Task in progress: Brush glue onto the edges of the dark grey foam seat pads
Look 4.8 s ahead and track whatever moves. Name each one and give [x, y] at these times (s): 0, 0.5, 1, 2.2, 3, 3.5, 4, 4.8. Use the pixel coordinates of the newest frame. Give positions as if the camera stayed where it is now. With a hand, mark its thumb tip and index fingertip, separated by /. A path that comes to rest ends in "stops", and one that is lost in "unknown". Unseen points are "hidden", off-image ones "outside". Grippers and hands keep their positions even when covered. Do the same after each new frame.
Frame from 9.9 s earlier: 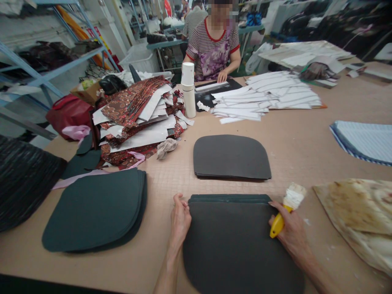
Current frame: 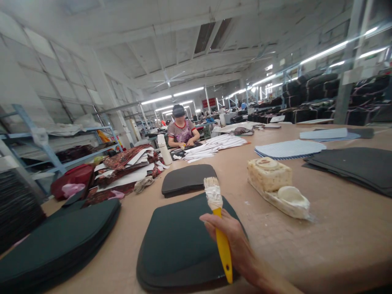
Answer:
yellow-handled glue brush: [219, 225] [173, 290] outside outside outside outside outside outside
right hand: [208, 227]/[198, 225] outside/[146, 289] outside outside outside outside outside outside

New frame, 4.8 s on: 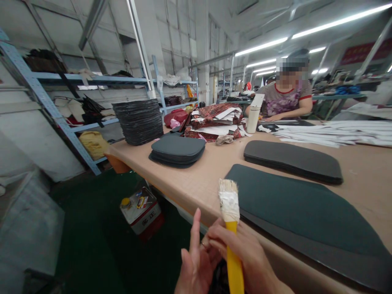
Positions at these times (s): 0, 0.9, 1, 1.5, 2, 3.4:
yellow-handled glue brush: [232, 238] [232, 234] [236, 230] [217, 262] [217, 263] [201, 274]
left hand: [179, 242]/[199, 212] [164, 230]/[178, 207] [158, 225]/[176, 205] [166, 211]/[180, 198] [166, 209]/[180, 197] [150, 203]/[165, 186]
right hand: [215, 245]/[206, 246] [214, 232]/[211, 231] [219, 231]/[216, 229] [195, 268]/[189, 269] [201, 276]/[194, 277] [194, 274]/[182, 280]

